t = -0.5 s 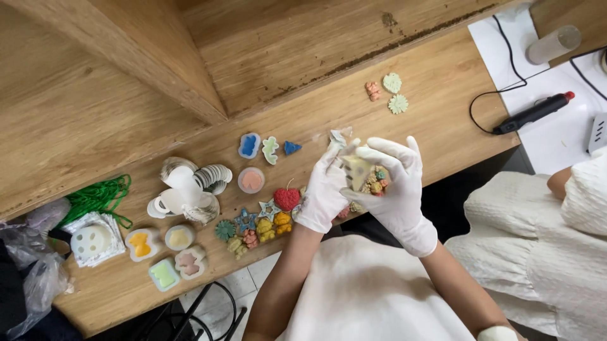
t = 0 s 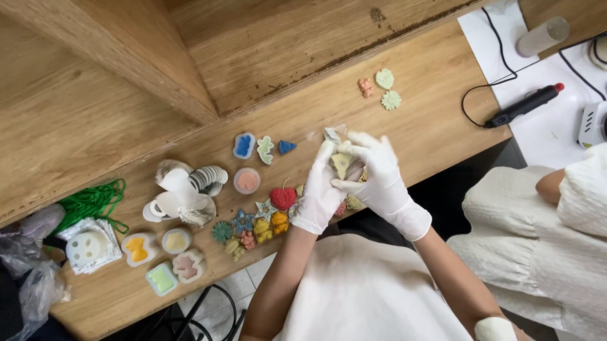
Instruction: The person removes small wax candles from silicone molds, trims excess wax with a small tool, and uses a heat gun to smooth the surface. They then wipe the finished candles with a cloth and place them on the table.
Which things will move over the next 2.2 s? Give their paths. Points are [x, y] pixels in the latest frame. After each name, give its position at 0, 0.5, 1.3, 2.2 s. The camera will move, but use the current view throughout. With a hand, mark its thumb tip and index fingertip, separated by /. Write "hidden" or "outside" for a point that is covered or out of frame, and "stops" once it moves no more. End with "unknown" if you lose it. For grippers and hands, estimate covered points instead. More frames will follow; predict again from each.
translucent silicone mold: [352, 169] [339, 165] hidden hidden
left hand: [327, 147]/[343, 145] [322, 145]/[355, 148] [332, 148]/[361, 153] [337, 150]/[363, 152]

